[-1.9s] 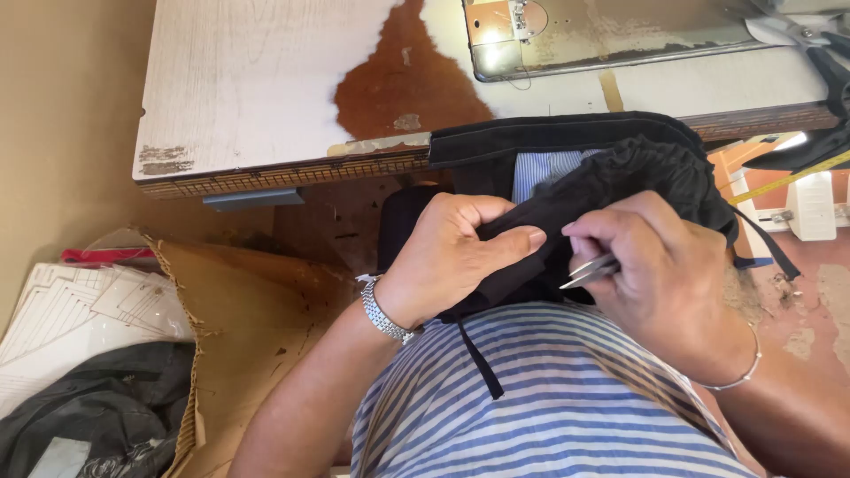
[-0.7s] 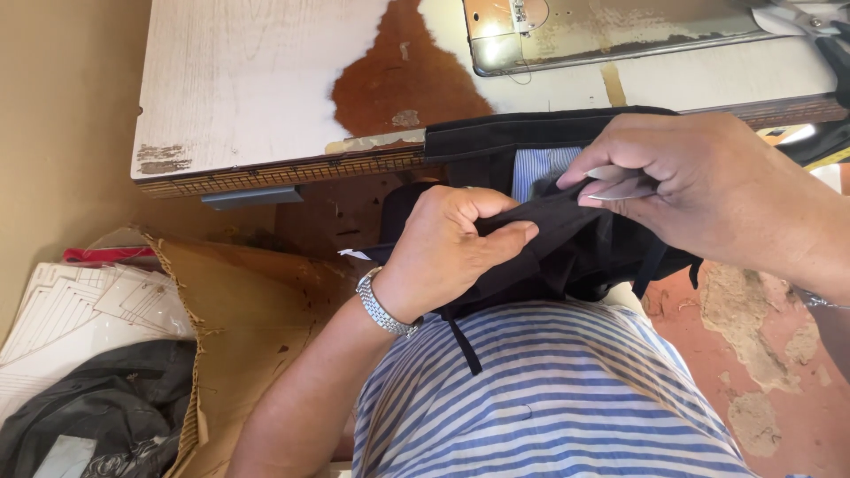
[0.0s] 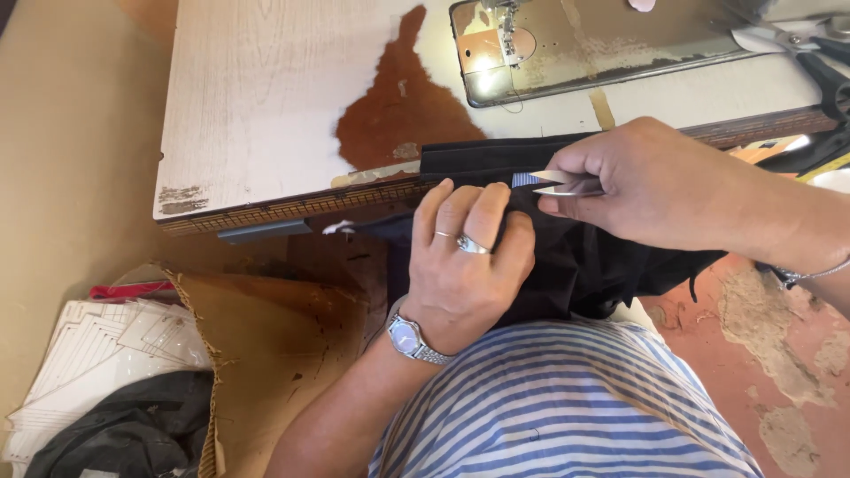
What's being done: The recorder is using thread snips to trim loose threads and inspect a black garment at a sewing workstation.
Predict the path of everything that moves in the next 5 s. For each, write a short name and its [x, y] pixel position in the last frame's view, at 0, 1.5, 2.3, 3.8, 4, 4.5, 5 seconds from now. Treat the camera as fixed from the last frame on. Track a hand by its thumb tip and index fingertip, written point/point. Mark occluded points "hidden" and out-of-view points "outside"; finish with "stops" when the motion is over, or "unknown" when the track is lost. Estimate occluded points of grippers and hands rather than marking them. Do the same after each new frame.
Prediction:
black garment with striped lining: [564, 239] [578, 235] [582, 236] [567, 253] [570, 256] [583, 201] [589, 202]
metal thread snips: [571, 183] [557, 177] [553, 178] [552, 244] [556, 236] [599, 258] [581, 256]
left hand: [517, 213]/[516, 225] [530, 215]/[518, 230] [518, 214]/[509, 227] [508, 211]/[508, 216] [499, 208]/[506, 226] [527, 246]/[492, 246] [546, 247]/[537, 245]
right hand: [544, 206]/[582, 214] [536, 205]/[566, 219] [540, 215]/[581, 218] [552, 185]/[539, 204] [564, 175]/[544, 194] [548, 257]/[556, 262] [544, 257]/[556, 264]

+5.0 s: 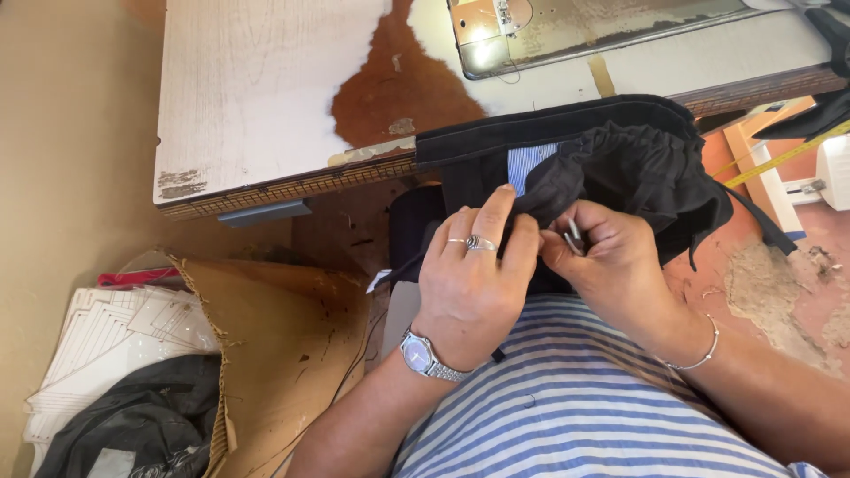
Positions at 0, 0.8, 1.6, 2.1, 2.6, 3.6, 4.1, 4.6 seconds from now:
metal thread snips: [574, 235] [575, 238] [582, 242] [559, 248] [562, 244] stops
left hand: [532, 224]/[524, 223] [507, 224]/[510, 229] [514, 228]/[516, 224] [516, 231]/[514, 234] [523, 235]/[519, 241] [522, 232]/[520, 236] [513, 225]/[511, 230] [515, 226]/[513, 232]
right hand: [537, 238]/[549, 244] [543, 238]/[547, 243] [547, 241]/[551, 242] [563, 264]/[555, 244] [563, 258]/[559, 246] [560, 254]/[566, 247] [564, 258]/[568, 242] [559, 250]/[572, 232]

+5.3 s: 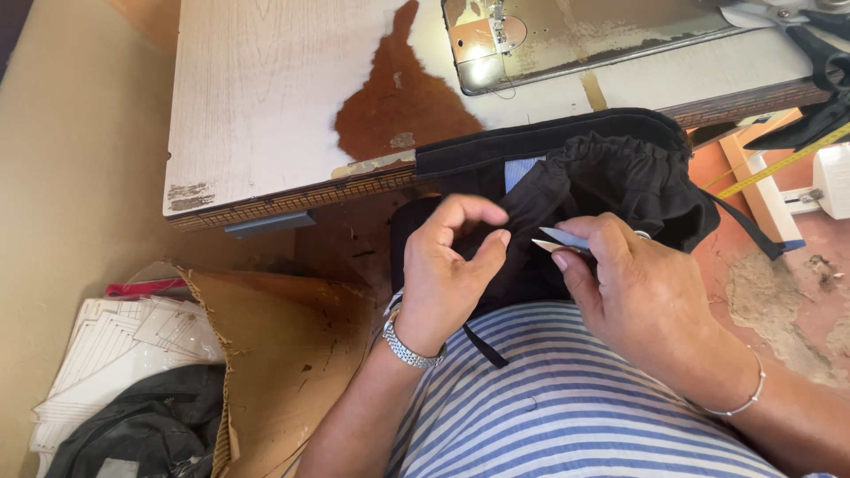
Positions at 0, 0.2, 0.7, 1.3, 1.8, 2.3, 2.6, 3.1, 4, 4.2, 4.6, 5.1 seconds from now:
black garment with striped lining: [574, 194] [570, 194] [564, 180] [551, 252] [557, 219] [555, 244] [584, 225] [574, 227] [550, 215] [550, 218] [541, 218] [548, 225]
metal thread snips: [568, 243] [560, 240] [558, 265] [561, 230] [599, 208] [658, 243] [572, 368] [506, 314] [559, 187] [570, 160] [554, 161] [556, 162]
left hand: [502, 233]/[502, 220] [498, 232]/[500, 213] [529, 246]/[491, 190] [518, 240]/[496, 200] [512, 232]/[489, 208] [497, 227]/[489, 205] [509, 177]/[518, 182] [473, 219]/[468, 216] [494, 184]/[487, 140] [497, 181]/[487, 139] [495, 172]/[480, 161] [482, 173]/[484, 183]
right hand: [564, 259]/[571, 228] [556, 253]/[564, 225] [557, 221]/[532, 219] [529, 227]/[534, 195] [544, 230]/[575, 141] [651, 229]/[634, 191] [530, 369]/[545, 363] [507, 318]/[495, 304] [566, 190]/[582, 146] [538, 170]/[541, 143] [520, 169]/[531, 184] [528, 170]/[536, 187]

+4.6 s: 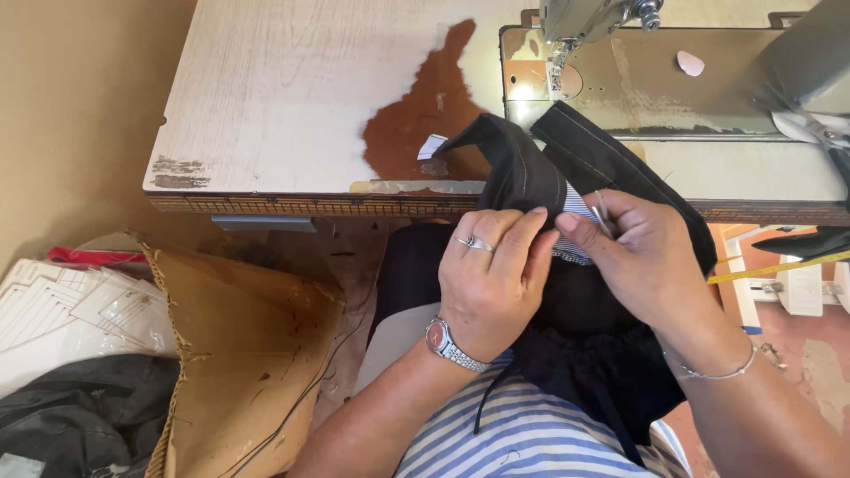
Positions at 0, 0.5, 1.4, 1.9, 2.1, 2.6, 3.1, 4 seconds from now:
black garment with striped lining: [584, 281] [589, 290] [589, 294] [590, 295] [591, 294] [589, 298] [592, 296] [607, 256]
left hand: [554, 227]/[542, 211] [534, 221]/[538, 234] [535, 233]/[537, 239] [541, 238]/[541, 239] [547, 234]/[542, 235] [535, 233]/[528, 234] [525, 230]/[530, 228] [555, 243]/[485, 245]
right hand: [563, 218]/[569, 235] [570, 222]/[575, 241] [568, 226]/[584, 249] [562, 237]/[567, 241] [561, 235]/[565, 236] [560, 232]/[564, 238] [563, 230]/[580, 244] [780, 167]/[754, 134]

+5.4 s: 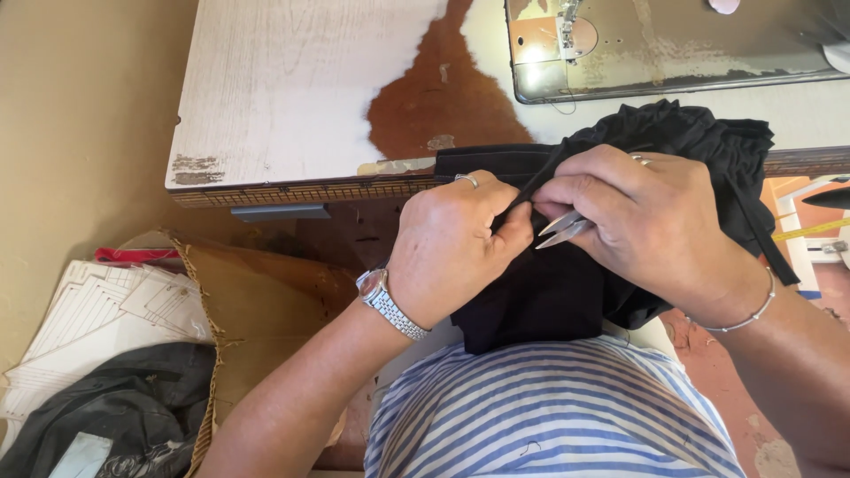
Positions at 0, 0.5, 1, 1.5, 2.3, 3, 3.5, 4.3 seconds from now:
black garment with striped lining: [584, 252] [616, 197] [622, 191] [626, 195] [600, 242] [595, 240] [560, 241] [553, 239]
metal thread snips: [568, 227] [582, 237] [594, 222] [580, 223] [595, 207] [608, 194] [609, 231] [615, 244]
left hand: [521, 205]/[495, 225] [530, 200]/[498, 230] [539, 194]/[538, 192] [518, 189]/[521, 213] [543, 216]/[529, 210] [544, 218]/[544, 226] [531, 204]/[480, 243] [537, 206]/[493, 248]
right hand: [538, 189]/[548, 196] [542, 230]/[546, 237] [551, 208]/[556, 238] [544, 209]/[553, 238] [583, 217]/[566, 197] [569, 208]/[566, 193] [568, 216]/[570, 197] [581, 213]/[571, 211]

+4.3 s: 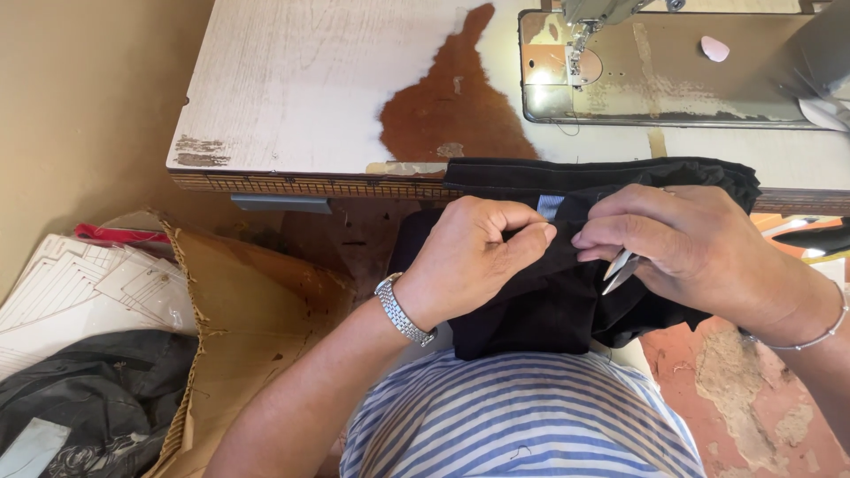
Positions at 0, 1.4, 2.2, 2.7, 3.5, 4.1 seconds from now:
black garment with striped lining: [564, 259] [567, 260] [569, 259] [568, 260] [571, 263] [583, 260]
metal thread snips: [622, 268] [638, 255] [623, 258] [626, 249] [619, 237] [654, 217]
left hand: [553, 226]/[508, 262] [559, 233]/[517, 261] [554, 237]/[515, 261] [555, 234]/[520, 264] [557, 219]/[518, 248] [554, 204]/[532, 215]
right hand: [590, 237]/[583, 233] [585, 249]/[594, 234] [585, 267]/[589, 235] [588, 254]/[591, 239] [612, 220]/[593, 220] [614, 225]/[609, 186]

